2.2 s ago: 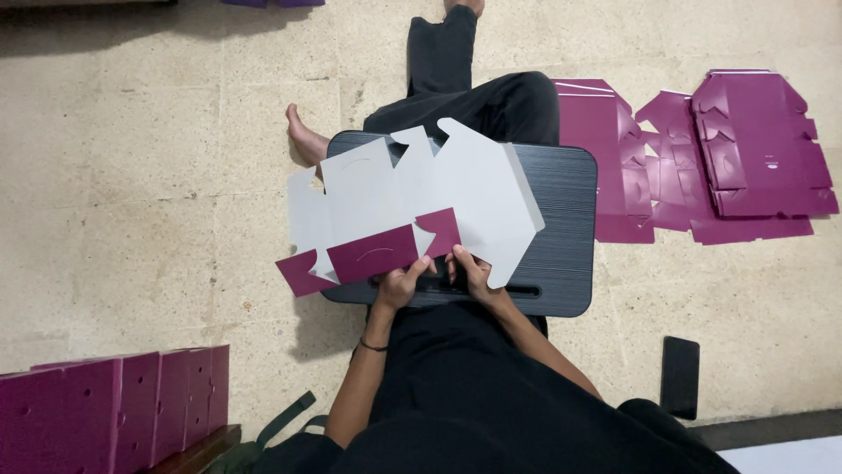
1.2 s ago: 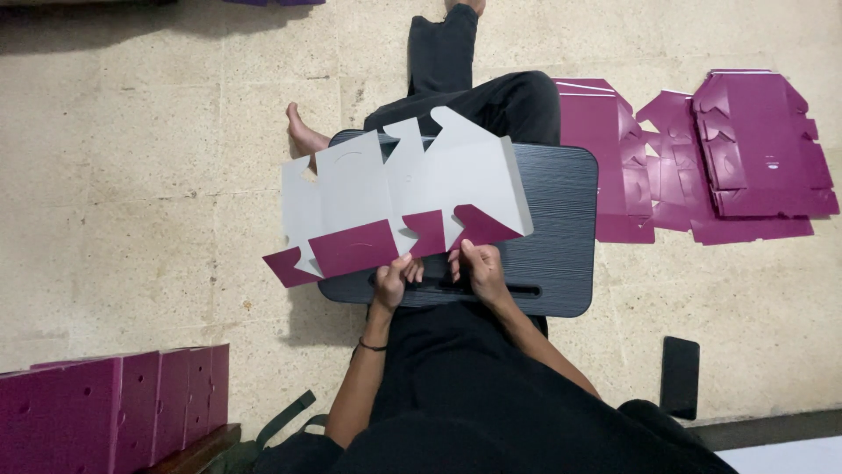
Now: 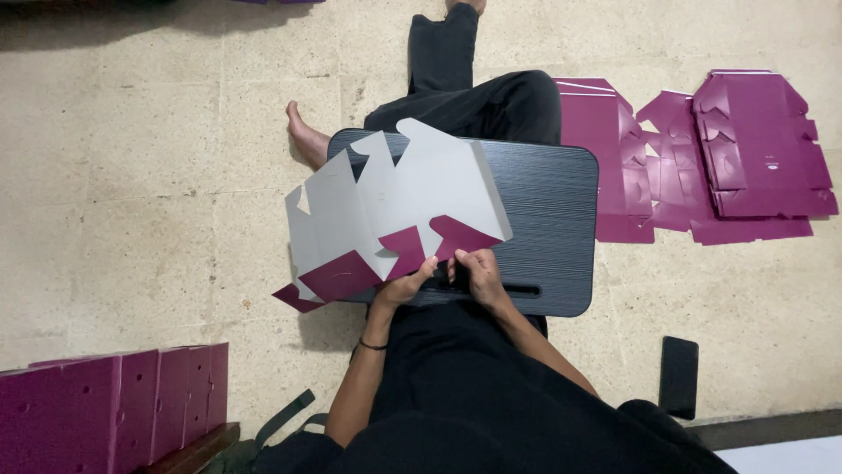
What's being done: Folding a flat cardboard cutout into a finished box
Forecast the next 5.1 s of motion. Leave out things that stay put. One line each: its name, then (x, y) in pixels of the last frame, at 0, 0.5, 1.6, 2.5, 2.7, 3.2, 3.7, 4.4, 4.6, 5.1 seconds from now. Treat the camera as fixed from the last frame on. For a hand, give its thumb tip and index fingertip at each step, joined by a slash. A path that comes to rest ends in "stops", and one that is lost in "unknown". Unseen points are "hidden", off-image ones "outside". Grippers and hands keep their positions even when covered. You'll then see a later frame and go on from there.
magenta and white cardboard box cutout: (388, 211) (387, 212) (386, 214) (389, 216) (389, 217) (390, 180) (410, 170) (456, 164) (463, 162) (472, 162)
left hand: (449, 276)/(437, 254) (443, 270)/(430, 248) (455, 274)/(448, 262) (453, 274)/(439, 251) (451, 275)/(434, 253) (405, 244)/(408, 248) (395, 233)/(382, 211) (441, 261)/(426, 223) (454, 269)/(435, 221) (428, 255)/(433, 236)
right hand: (457, 248)/(447, 266) (475, 239)/(454, 263) (453, 243)/(457, 266) (489, 231)/(470, 259) (505, 232)/(474, 251) (465, 241)/(461, 267) (463, 265)/(449, 262) (451, 247)/(451, 255) (456, 246)/(453, 250) (459, 249)/(453, 249)

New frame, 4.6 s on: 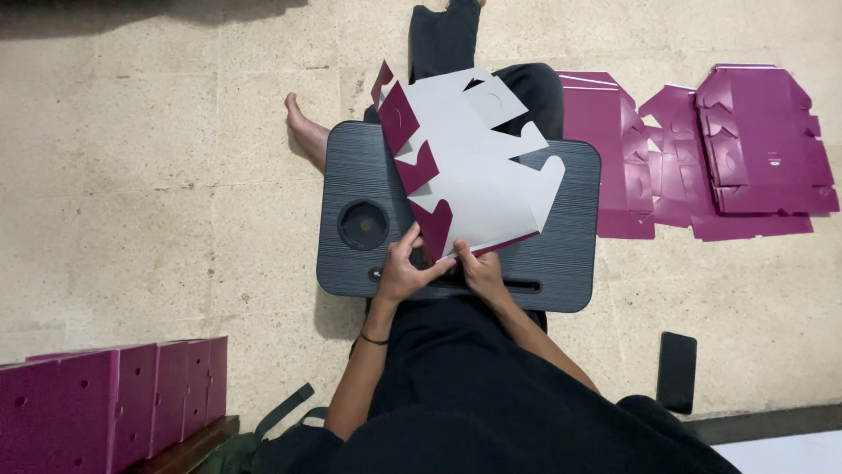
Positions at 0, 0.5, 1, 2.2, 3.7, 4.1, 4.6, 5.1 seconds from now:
magenta and white cardboard box cutout: (464, 155) (473, 156) (476, 157) (450, 164) (421, 164) (420, 165) (419, 167) (441, 191)
left hand: (456, 264)/(437, 216) (429, 250)/(434, 230) (450, 248)/(436, 269) (430, 246)/(427, 268) (433, 247)/(418, 238) (434, 237)/(416, 229) (429, 248)/(417, 241) (393, 271)/(392, 268)
right hand: (457, 240)/(454, 244) (459, 244)/(454, 244) (458, 243)/(454, 258) (488, 224)/(465, 251) (442, 253)/(446, 271) (456, 234)/(460, 241) (443, 250)/(456, 231) (452, 260)/(458, 235)

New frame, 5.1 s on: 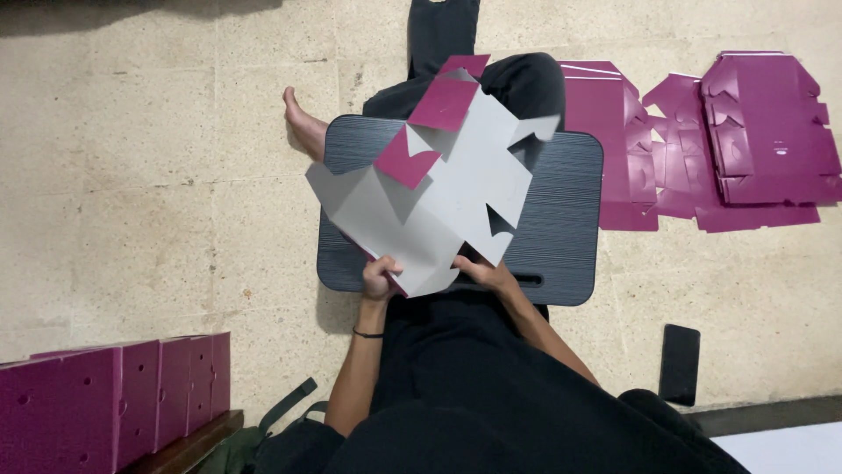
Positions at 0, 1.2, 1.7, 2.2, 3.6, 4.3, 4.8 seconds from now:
magenta and white cardboard box cutout: (441, 184) (522, 189) (516, 195) (526, 219) (506, 203) (483, 198) (483, 184)
left hand: (394, 265)/(393, 262) (434, 249)/(430, 226) (429, 233)/(440, 245) (438, 237)/(443, 252) (417, 230)/(434, 260) (387, 221)/(405, 255) (394, 224)/(410, 257)
right hand: (451, 255)/(457, 230) (487, 217)/(471, 241) (476, 221)/(466, 245) (433, 229)/(451, 243) (460, 223)/(458, 250) (444, 238)/(466, 215) (470, 219)/(457, 243)

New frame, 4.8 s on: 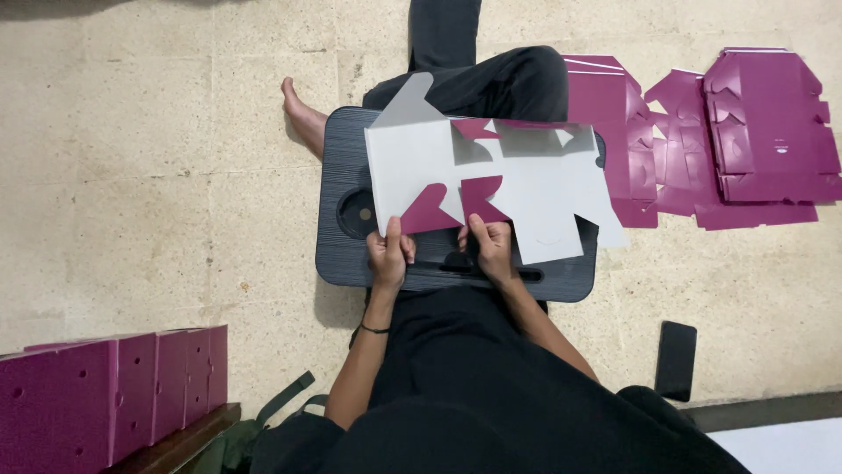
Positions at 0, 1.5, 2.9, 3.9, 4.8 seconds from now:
magenta and white cardboard box cutout: (484, 178) (444, 191) (434, 191) (432, 184) (424, 187)
left hand: (394, 218)/(410, 250) (431, 237)/(432, 255) (435, 240)/(433, 258) (437, 231)/(433, 250) (426, 225)/(428, 247)
right hand: (470, 213)/(457, 237) (455, 233)/(435, 259) (460, 234)/(452, 251) (457, 223)/(448, 243) (462, 218)/(446, 243)

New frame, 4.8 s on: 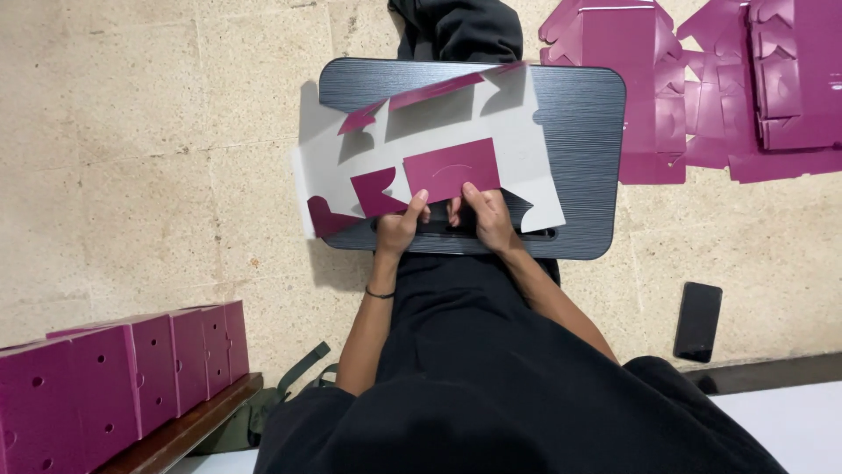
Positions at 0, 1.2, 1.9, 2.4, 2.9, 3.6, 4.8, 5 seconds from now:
magenta and white cardboard box cutout: (421, 151) (386, 151) (396, 155) (381, 165) (376, 173) (368, 178) (383, 157) (384, 156)
left hand: (426, 193)/(429, 216) (395, 184)/(392, 190) (423, 192)/(418, 193) (454, 191)/(450, 200) (465, 204)/(448, 195) (456, 200)/(438, 186) (427, 186)/(436, 204) (429, 187)/(437, 204)
right hand: (464, 184)/(448, 211) (451, 197)/(450, 211) (466, 177)/(458, 207) (459, 181)/(449, 208) (466, 177)/(449, 211) (457, 176)/(457, 211) (477, 168)/(483, 147) (478, 168)/(475, 160)

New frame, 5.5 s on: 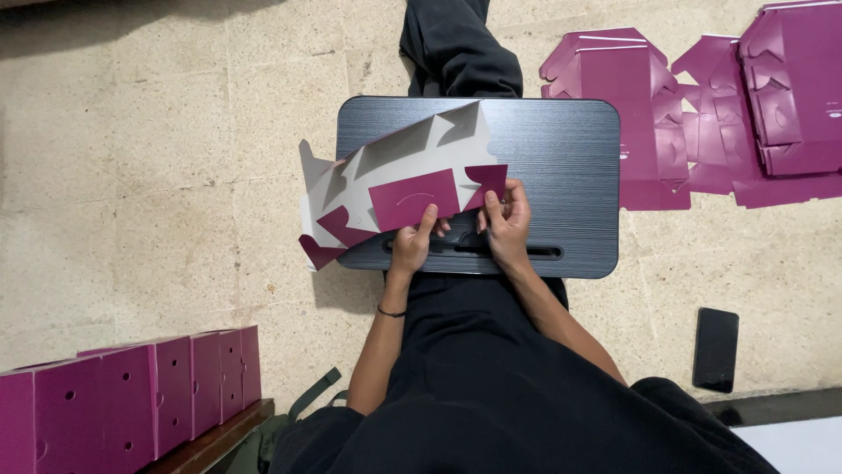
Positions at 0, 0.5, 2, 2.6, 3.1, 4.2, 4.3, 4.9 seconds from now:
magenta and white cardboard box cutout: (401, 178) (408, 175) (408, 163) (402, 168) (400, 167) (394, 163) (394, 162) (407, 154)
left hand: (432, 207)/(446, 226) (437, 209)/(451, 224) (420, 202)/(404, 182) (442, 207)/(435, 204) (441, 207)/(436, 204) (432, 202)/(433, 199) (430, 201)/(430, 195) (395, 201)/(363, 183)
right hand: (490, 192)/(490, 187) (511, 187)/(513, 182) (510, 187)/(514, 183) (485, 190)/(495, 187) (498, 186)/(493, 187) (470, 193)/(468, 188) (470, 193)/(469, 190) (489, 186)/(490, 181)

